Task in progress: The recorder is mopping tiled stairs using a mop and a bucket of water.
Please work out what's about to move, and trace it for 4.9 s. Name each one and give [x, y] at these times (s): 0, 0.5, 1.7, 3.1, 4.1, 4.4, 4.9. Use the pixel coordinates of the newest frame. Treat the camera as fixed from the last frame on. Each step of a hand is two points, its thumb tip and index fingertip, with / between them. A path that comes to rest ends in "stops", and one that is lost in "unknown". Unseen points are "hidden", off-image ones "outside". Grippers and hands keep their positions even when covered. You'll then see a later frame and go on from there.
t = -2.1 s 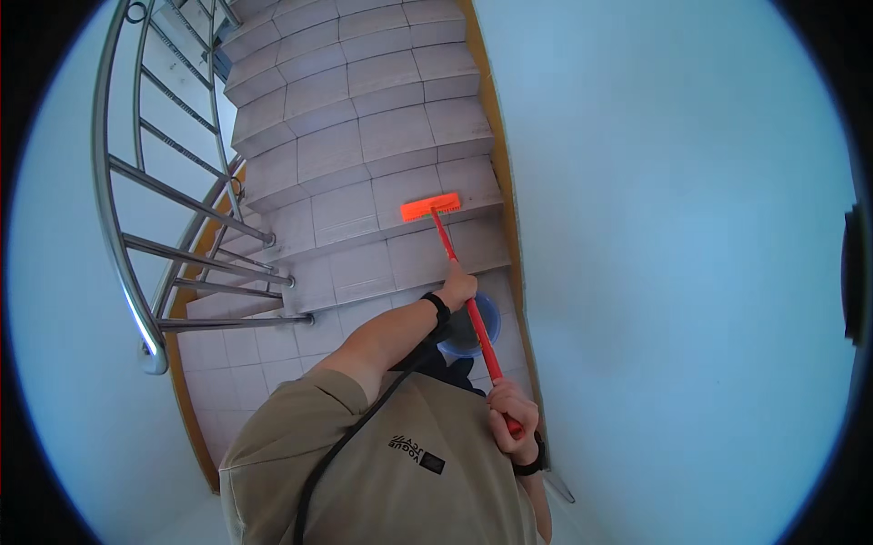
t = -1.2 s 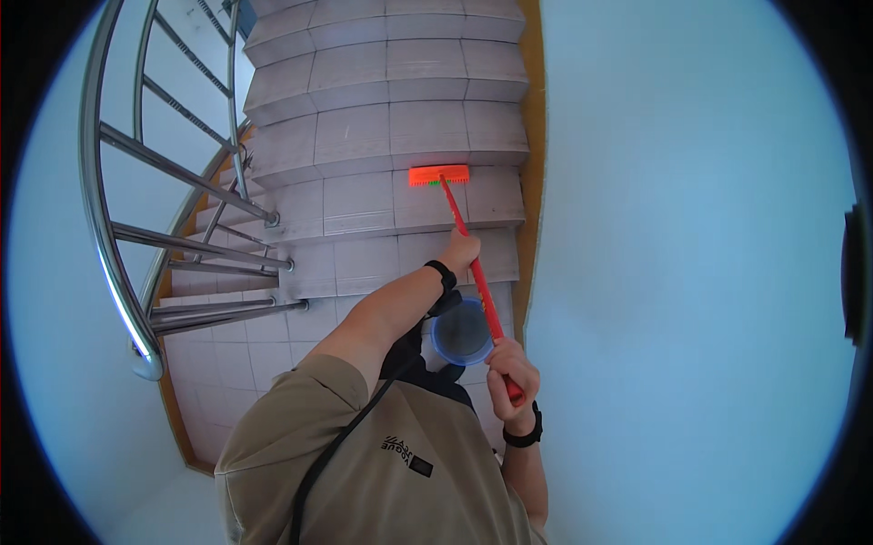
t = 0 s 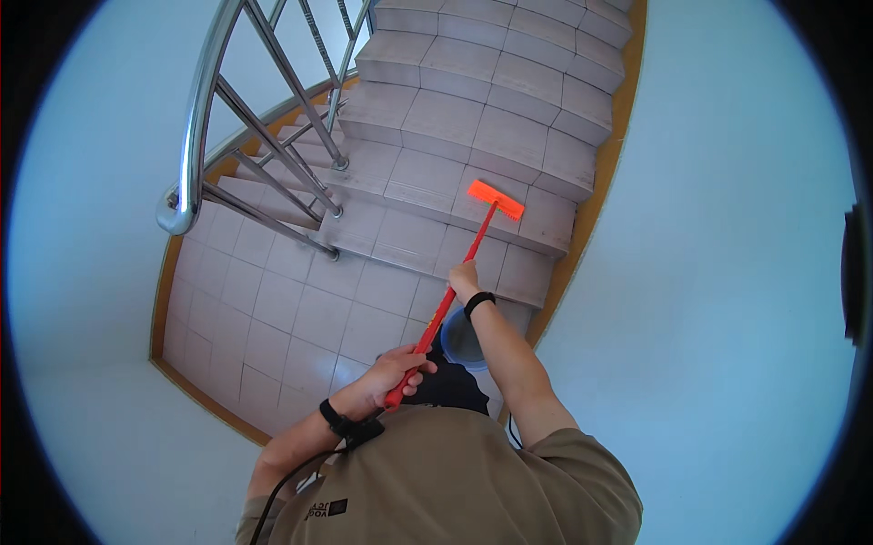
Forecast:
orange scrub mop with long red handle: [457, 277] [412, 302] [416, 254] [395, 238] [374, 247] [378, 231] [356, 267]
left hand: [423, 356]/[430, 352] [369, 400]/[376, 390] [353, 334]/[366, 326] [340, 329]/[349, 317] [306, 335]/[320, 324] [317, 303]/[329, 296] [282, 366]/[297, 353]
right hand: [455, 266]/[460, 262] [412, 289]/[431, 277] [425, 240]/[447, 230] [404, 229]/[424, 211] [382, 237]/[405, 218] [388, 219]/[409, 201] [367, 258]/[387, 234]

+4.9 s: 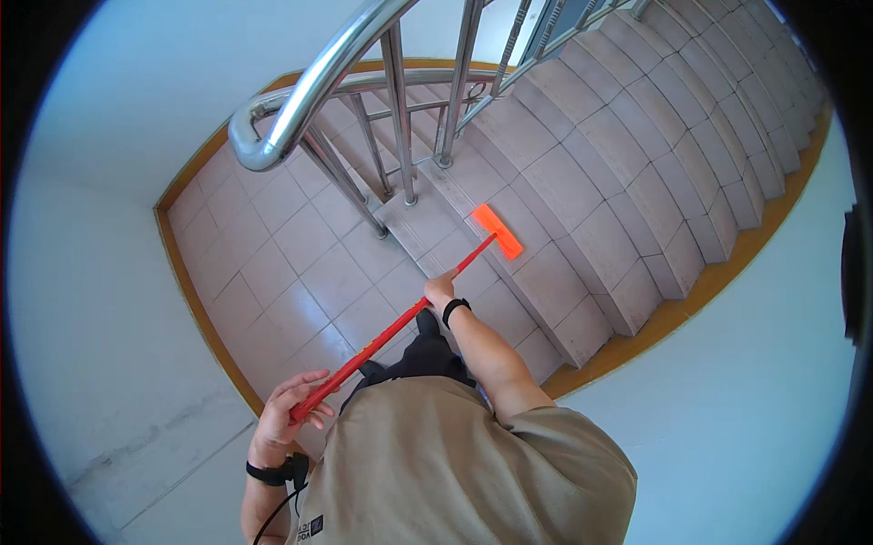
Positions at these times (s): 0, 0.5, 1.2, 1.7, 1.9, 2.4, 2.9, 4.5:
orange scrub mop with long red handle: [420, 305] [433, 291] [445, 276] [413, 311] [437, 312] [463, 293] [431, 326] [428, 316]
left hand: [308, 388]/[327, 376] [331, 373]/[347, 364] [353, 360]/[366, 353] [307, 396]/[320, 389] [330, 388]/[344, 383] [374, 364]/[385, 362] [324, 398]/[336, 398] [325, 395]/[337, 392]
right hand: [428, 282]/[459, 271] [441, 270]/[471, 258] [450, 257]/[479, 246] [423, 286]/[452, 273] [450, 287]/[477, 276] [471, 272]/[497, 263] [442, 302]/[473, 292] [443, 293]/[474, 282]

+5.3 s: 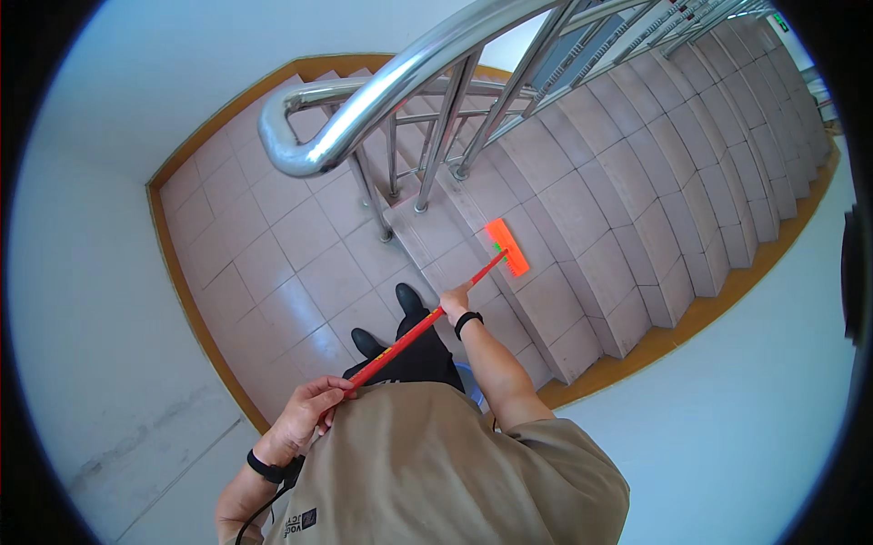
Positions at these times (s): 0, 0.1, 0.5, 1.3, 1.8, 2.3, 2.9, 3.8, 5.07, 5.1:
orange scrub mop with long red handle: [436, 313] [450, 303] [466, 270] [407, 288] [451, 240] [423, 258] [410, 270] [409, 276] [439, 250] [437, 253]
left hand: [341, 390]/[352, 388] [355, 375]/[365, 372] [382, 335]/[391, 333] [300, 371]/[313, 368] [365, 293]/[375, 293] [328, 329]/[342, 329] [309, 346]/[325, 345] [303, 353]/[318, 351] [351, 317]/[364, 315] [347, 322]/[360, 320]
right hand: [448, 294]/[477, 283] [456, 284]/[485, 274] [468, 260]/[497, 254] [414, 273]/[439, 260] [453, 228]/[477, 221] [431, 246]/[447, 236] [416, 257]/[431, 246] [417, 262]/[416, 265] [444, 234]/[445, 237] [442, 239]/[443, 241]

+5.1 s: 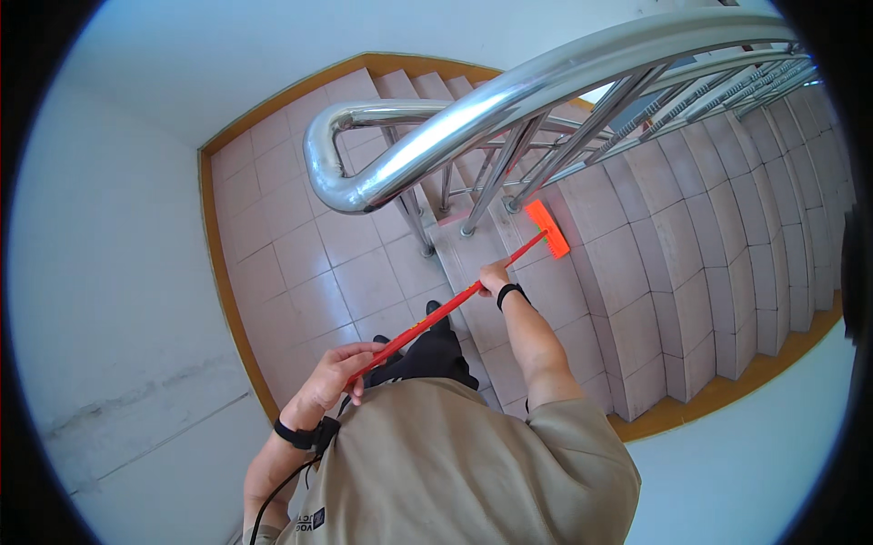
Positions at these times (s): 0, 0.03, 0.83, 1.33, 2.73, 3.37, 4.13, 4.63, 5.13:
orange scrub mop with long red handle: [471, 290] [468, 293] [442, 315] [476, 279] [438, 336] [416, 333] [437, 362] [450, 323] [516, 309]
left hand: [368, 353]/[382, 350] [363, 357]/[377, 354] [330, 383]/[347, 383] [367, 336]/[384, 336] [321, 398]/[336, 398] [294, 395]/[309, 392] [319, 399]/[330, 397] [327, 371]/[341, 369] [417, 395]/[429, 379]
right hand: [481, 268]/[482, 270] [478, 272]/[479, 273] [453, 292]/[454, 298] [486, 263]/[504, 257] [453, 314]/[453, 322] [430, 313]/[438, 306] [459, 338]/[489, 338] [459, 303]/[478, 302] [513, 280]/[525, 277]

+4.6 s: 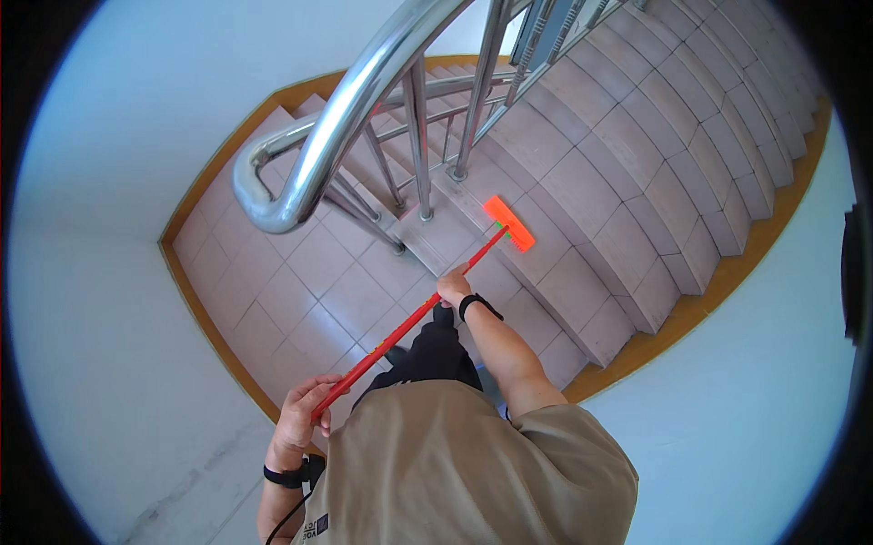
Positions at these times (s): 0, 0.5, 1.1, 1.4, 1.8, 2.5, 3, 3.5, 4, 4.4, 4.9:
orange scrub mop with long red handle: [431, 302] [484, 263] [498, 327] [495, 355] [518, 383] [525, 366] [510, 310] [500, 288] [521, 355] [546, 390] [513, 330]
left hand: [325, 386]/[339, 381] [409, 375]/[417, 356] [441, 392]/[453, 385] [434, 377]/[441, 372] [448, 380]/[450, 372] [528, 358]/[522, 360] [506, 299]/[497, 292] [492, 262]/[481, 256] [513, 323]/[502, 315] [537, 357]/[532, 353] [502, 303]/[499, 299]
right hand: [438, 284]/[456, 276] [477, 240]/[489, 234] [474, 371]/[475, 359] [466, 431]/[471, 409] [494, 467]/[501, 440] [520, 502]/[523, 483] [537, 462]/[539, 443] [535, 427]/[538, 405] [544, 488]/[549, 465] [557, 514]/[561, 496] [559, 464]/[559, 443]

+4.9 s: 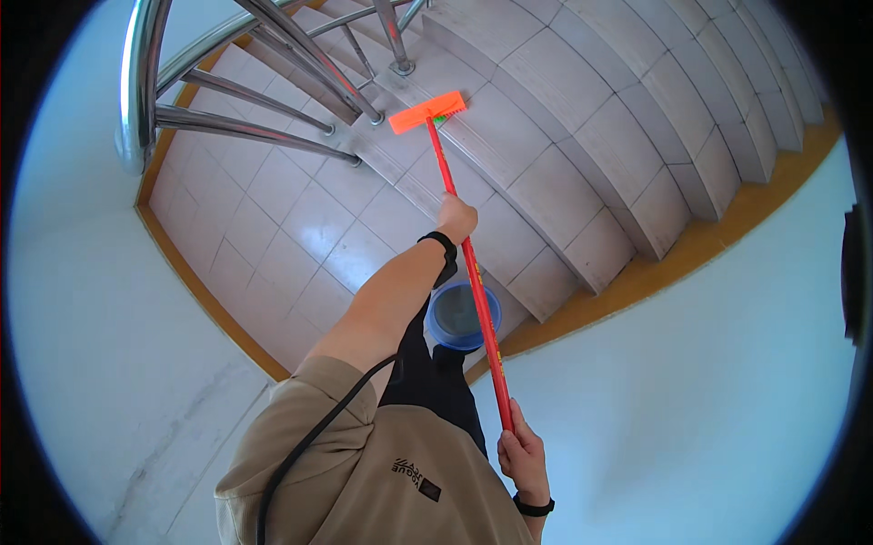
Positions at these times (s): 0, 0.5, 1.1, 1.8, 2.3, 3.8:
orange scrub mop with long red handle: [467, 247] [447, 212] [487, 292] [494, 276] [434, 205] [467, 264]
left hand: [465, 214]/[463, 208] [442, 187]/[439, 187] [482, 250]/[476, 242] [488, 246]/[484, 244] [440, 182]/[436, 179] [463, 232]/[460, 231]
right hand: [507, 434]/[514, 404] [486, 397]/[493, 366] [502, 467]/[508, 441] [513, 458]/[519, 431] [483, 391]/[489, 359] [501, 445]/[507, 417]

